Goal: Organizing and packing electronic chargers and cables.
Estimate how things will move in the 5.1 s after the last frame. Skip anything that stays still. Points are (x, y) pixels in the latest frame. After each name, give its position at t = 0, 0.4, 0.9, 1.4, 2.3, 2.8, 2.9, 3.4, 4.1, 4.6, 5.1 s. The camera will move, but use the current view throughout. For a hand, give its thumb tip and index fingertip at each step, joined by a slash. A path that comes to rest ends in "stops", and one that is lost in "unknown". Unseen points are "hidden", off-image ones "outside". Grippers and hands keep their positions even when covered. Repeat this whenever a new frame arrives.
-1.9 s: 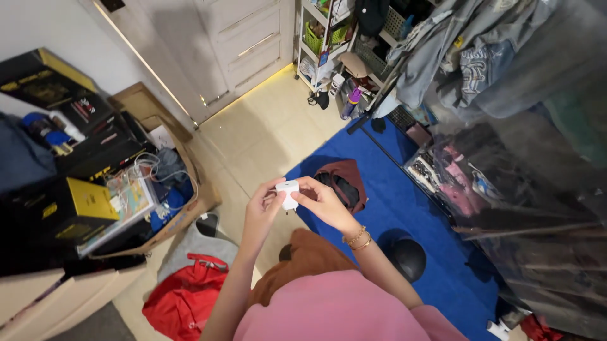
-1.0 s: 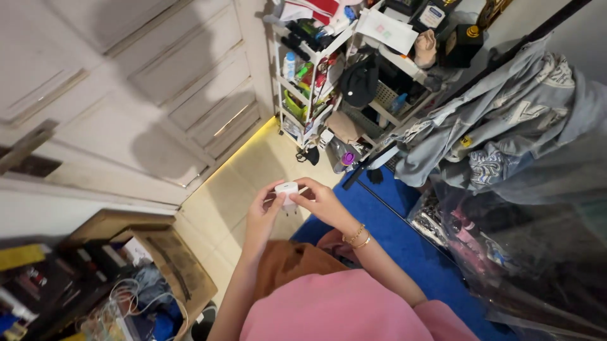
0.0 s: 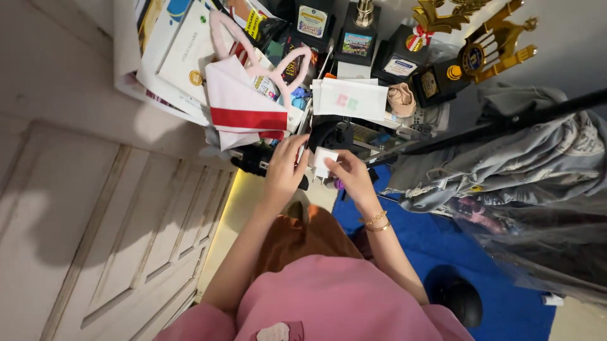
white charger plug: (324, 162) (318, 135) (309, 121) (294, 112) (297, 109) (295, 110) (295, 110) (301, 114) (319, 124) (348, 169) (416, 256)
left hand: (307, 152)/(305, 135) (291, 122)/(291, 108) (286, 116)/(287, 108) (277, 115)/(276, 106) (294, 107)/(292, 102) (289, 110)/(288, 105) (290, 110)/(289, 105) (287, 110)/(285, 105) (291, 115)/(290, 106) (343, 172)/(344, 155) (412, 260)/(420, 244)
right hand: (327, 161)/(326, 159) (322, 133)/(321, 131) (314, 117)/(317, 113) (294, 114)/(308, 111) (303, 113)/(307, 104) (299, 113)/(302, 104) (298, 113)/(301, 105) (305, 115)/(307, 108) (326, 125)/(327, 117) (353, 171)/(354, 161) (420, 265)/(424, 254)

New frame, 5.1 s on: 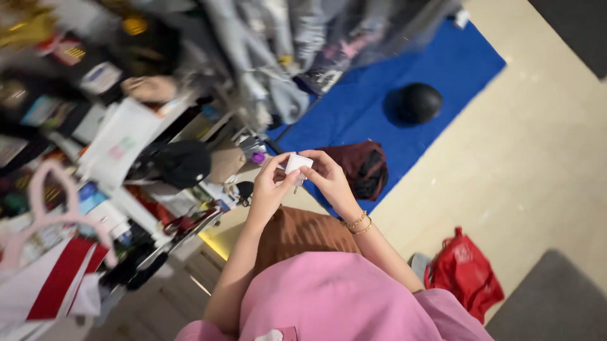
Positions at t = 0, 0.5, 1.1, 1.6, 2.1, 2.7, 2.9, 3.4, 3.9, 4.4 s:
white charger plug: (298, 166) (458, 209) (554, 239) outside outside outside outside outside outside outside
left hand: (298, 172)/(292, 154) (458, 212)/(459, 196) (559, 244)/(561, 230) outside outside outside outside outside outside outside
right hand: (304, 169)/(301, 157) (469, 212)/(466, 199) (560, 247)/(557, 236) outside outside outside outside outside outside outside

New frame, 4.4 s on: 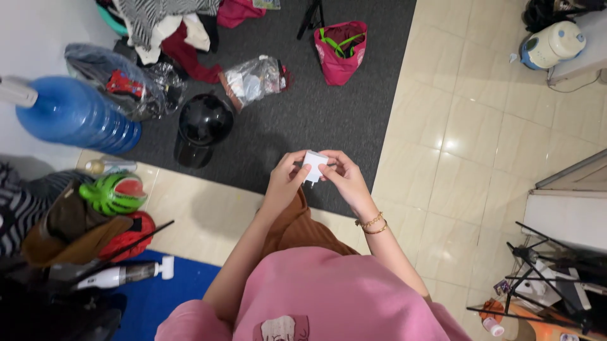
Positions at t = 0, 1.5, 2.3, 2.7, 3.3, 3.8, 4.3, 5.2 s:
white charger plug: (315, 166) (306, 12) (283, 49) (279, 47) (272, 51) stops
stack of black and red phone cases: (285, 78) (285, 78) (285, 78) (285, 78) (285, 78) (285, 78) (281, 74) (267, 68)
left hand: (309, 167)/(310, 154) (302, 24)/(299, 21) (279, 58)/(278, 53) (275, 54)/(273, 49) (265, 67)/(261, 64) (279, 71)/(262, 62) (278, 74)/(260, 62) (263, 65)/(256, 63)
right hand: (322, 166)/(319, 155) (311, 20)/(307, 23) (286, 47)/(283, 49) (282, 46)/(279, 48) (277, 52)/(277, 55) (277, 57)/(276, 58) (277, 74)/(282, 68) (272, 69)/(273, 65)

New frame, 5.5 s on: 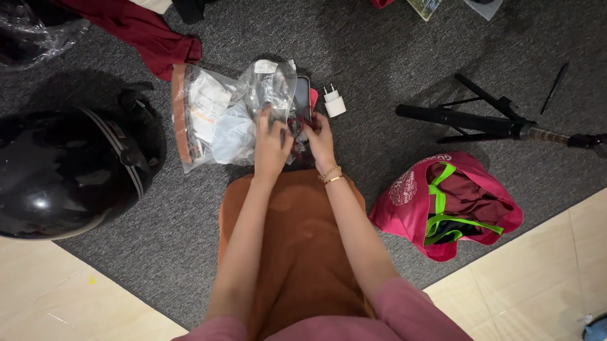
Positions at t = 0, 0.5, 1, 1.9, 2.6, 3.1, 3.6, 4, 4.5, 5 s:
clear zip bag of accessories: (236, 116) (234, 114) (233, 116) (235, 115) (234, 119) (236, 119) (270, 117) (282, 113) (293, 107) (290, 110)
stack of black and red phone cases: (303, 103) (287, 103) (288, 109) (298, 104) (290, 113) (285, 114) (315, 116) (324, 115) (333, 105) (327, 108)
left hand: (289, 133)/(283, 128) (282, 129)/(280, 128) (279, 127)/(276, 127) (287, 132)/(285, 124) (284, 132)/(283, 132) (272, 134)/(271, 135) (289, 139)/(287, 139) (313, 144)/(312, 142) (256, 132)/(225, 123) (255, 129)/(228, 116)
right hand: (302, 124)/(310, 112) (293, 125)/(301, 107) (311, 116)/(303, 114) (296, 129)/(310, 122) (307, 121)/(301, 117) (297, 121)/(295, 121) (334, 120)/(332, 122) (336, 117)/(336, 117) (353, 105)/(346, 97) (329, 113)/(337, 96)

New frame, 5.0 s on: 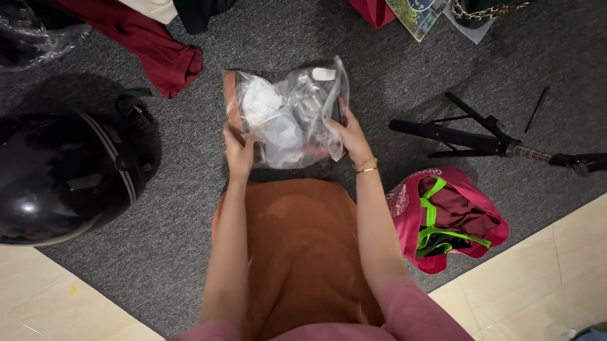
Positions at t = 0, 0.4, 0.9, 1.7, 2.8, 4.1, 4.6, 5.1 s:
clear zip bag of accessories: (286, 116) (281, 121) (294, 118) (289, 116) (281, 121) (273, 125) (265, 127) (268, 121)
stack of black and red phone cases: (322, 116) (308, 128) (325, 120) (324, 112) hidden hidden hidden hidden
left hand: (252, 133)/(226, 120) (249, 133)/(227, 119) (243, 135)/(224, 122) (255, 133)/(231, 120) (254, 134)/(231, 122) (236, 133)/(217, 120) (293, 107)/(281, 85) (351, 23)/(341, 5)
right hand: (325, 120)/(333, 104) (331, 120)/(322, 121) (368, 117)/(348, 116) (325, 119)/(336, 116) (316, 119)/(320, 117) (310, 121)/(319, 110) (349, 97)/(346, 95) (376, 24)/(375, 16)

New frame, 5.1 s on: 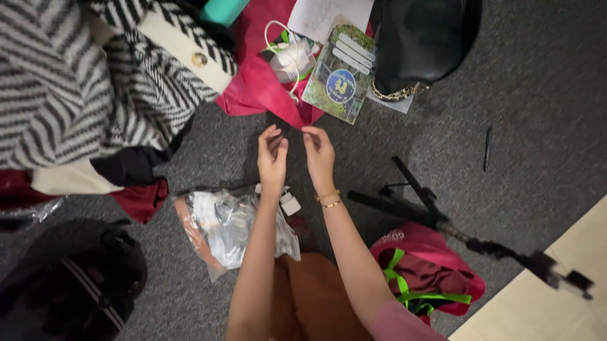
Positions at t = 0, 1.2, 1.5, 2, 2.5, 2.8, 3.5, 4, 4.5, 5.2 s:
white charging cable: (286, 55) (299, 93) (281, 133) (294, 219) outside outside outside outside outside outside
left hand: (284, 141)/(274, 127) (273, 135)/(263, 124) (287, 159)/(296, 149) (298, 246)/(303, 228) outside outside outside outside outside outside
right hand: (307, 135)/(304, 129) (306, 133)/(306, 132) (298, 173)/(299, 172) (301, 255)/(307, 248) outside outside outside outside outside outside

